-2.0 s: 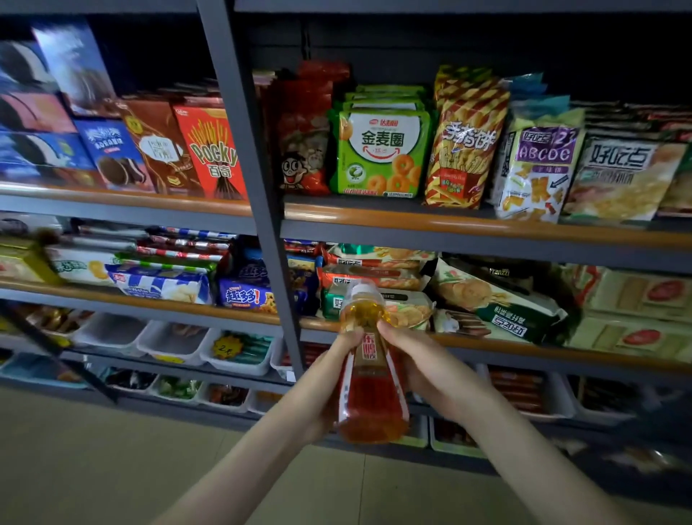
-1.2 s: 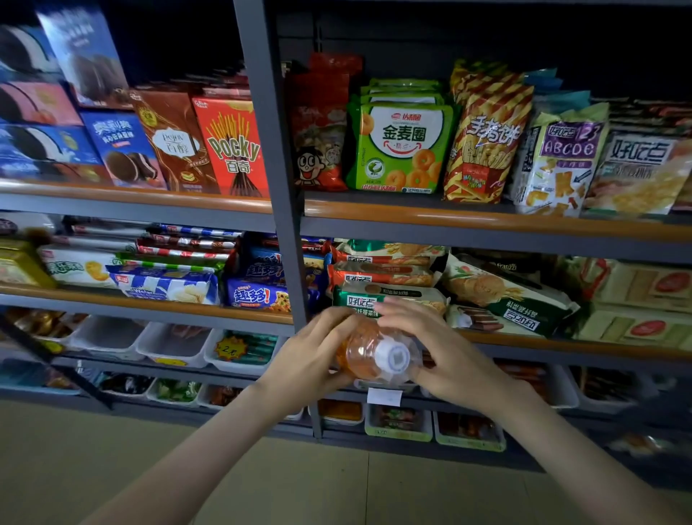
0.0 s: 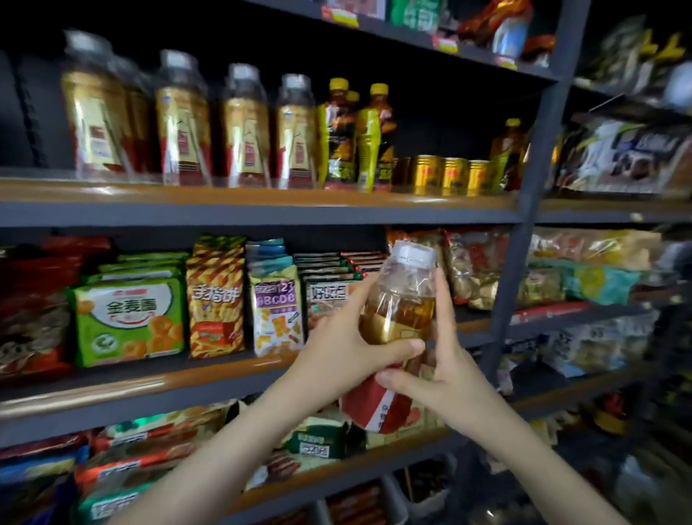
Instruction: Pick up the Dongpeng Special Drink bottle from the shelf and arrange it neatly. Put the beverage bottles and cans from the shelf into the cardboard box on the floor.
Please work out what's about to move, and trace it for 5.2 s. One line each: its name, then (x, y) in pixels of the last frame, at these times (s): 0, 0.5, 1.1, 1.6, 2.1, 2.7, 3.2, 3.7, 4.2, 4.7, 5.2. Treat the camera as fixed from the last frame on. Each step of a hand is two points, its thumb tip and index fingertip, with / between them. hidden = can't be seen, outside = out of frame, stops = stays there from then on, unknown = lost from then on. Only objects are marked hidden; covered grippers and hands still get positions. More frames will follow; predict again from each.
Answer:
white-capped tea bottle with red label: (394, 338) (516, 379) (630, 452) outside outside outside stops
white-capped tea bottle with red label: hidden (553, 166) (553, 166) (553, 166) (553, 166) (553, 166) (553, 166) (553, 166) (560, 156) (604, 157) (669, 347)
left hand: (427, 342)/(398, 263) (517, 374)/(506, 349) (606, 446)/(592, 435) outside outside (620, 450)/(612, 434) (661, 264)/(645, 246) (569, 178)/(571, 155) (551, 180)/(551, 158) (646, 172)/(641, 125) outside
right hand: (374, 369)/(448, 266) (528, 393)/(553, 330) (624, 448)/(666, 415) outside outside (639, 458)/(648, 446) (662, 270)/(668, 243) (573, 179)/(602, 141) (542, 170)/(592, 127) (611, 183)/(666, 142) outside

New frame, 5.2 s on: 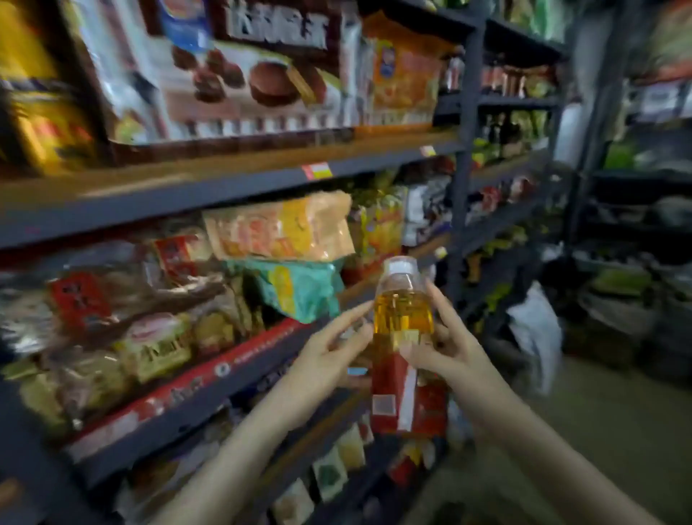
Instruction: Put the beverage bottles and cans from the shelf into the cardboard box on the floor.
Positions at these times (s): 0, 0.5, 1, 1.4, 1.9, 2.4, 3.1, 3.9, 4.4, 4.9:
white-capped tea bottle with red label: (407, 349) outside outside outside stops
yellow-capped orange energy drink bottle: outside outside outside outside outside outside outside outside (370, 238) outside
left hand: (381, 326)/(382, 301) outside outside outside (406, 420)/(399, 389) outside outside outside (336, 309)/(336, 270) outside
right hand: (395, 351)/(421, 275) outside/(533, 520) outside outside (418, 416)/(428, 382) (23, 171)/outside outside outside (358, 286)/(417, 217) outside

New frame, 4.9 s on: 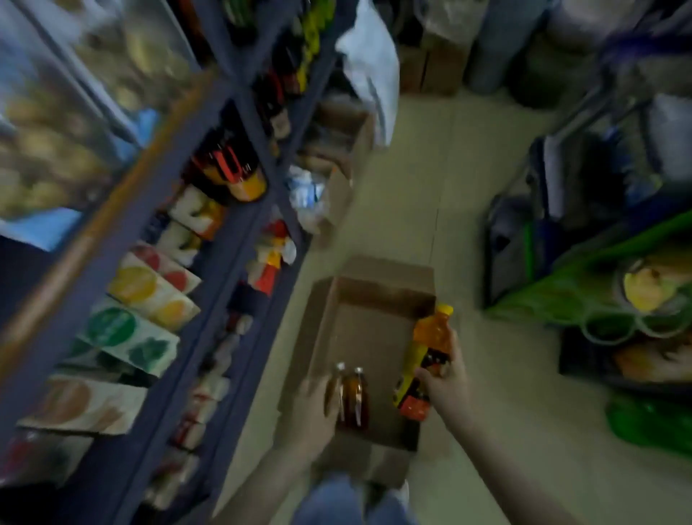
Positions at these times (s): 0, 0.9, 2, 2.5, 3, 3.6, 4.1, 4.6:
yellow-capped orange energy drink bottle: (425, 364) (374, 388) hidden hidden hidden hidden hidden hidden
right hand: (413, 370)/(446, 319) (354, 401)/(369, 373) unknown

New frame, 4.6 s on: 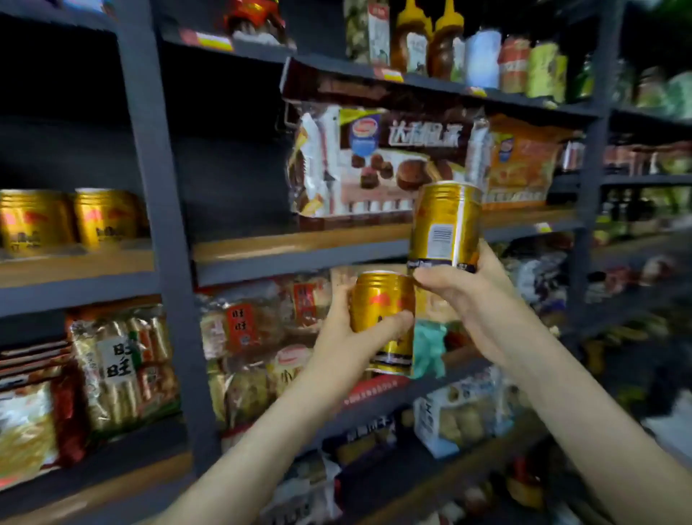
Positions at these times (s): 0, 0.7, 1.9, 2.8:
gold Red Bull can: (446, 228) outside outside outside
gold Red Bull can: (383, 322) outside outside outside
left hand: (419, 320)/(384, 283) outside outside outside
right hand: (406, 281)/(427, 234) outside outside outside

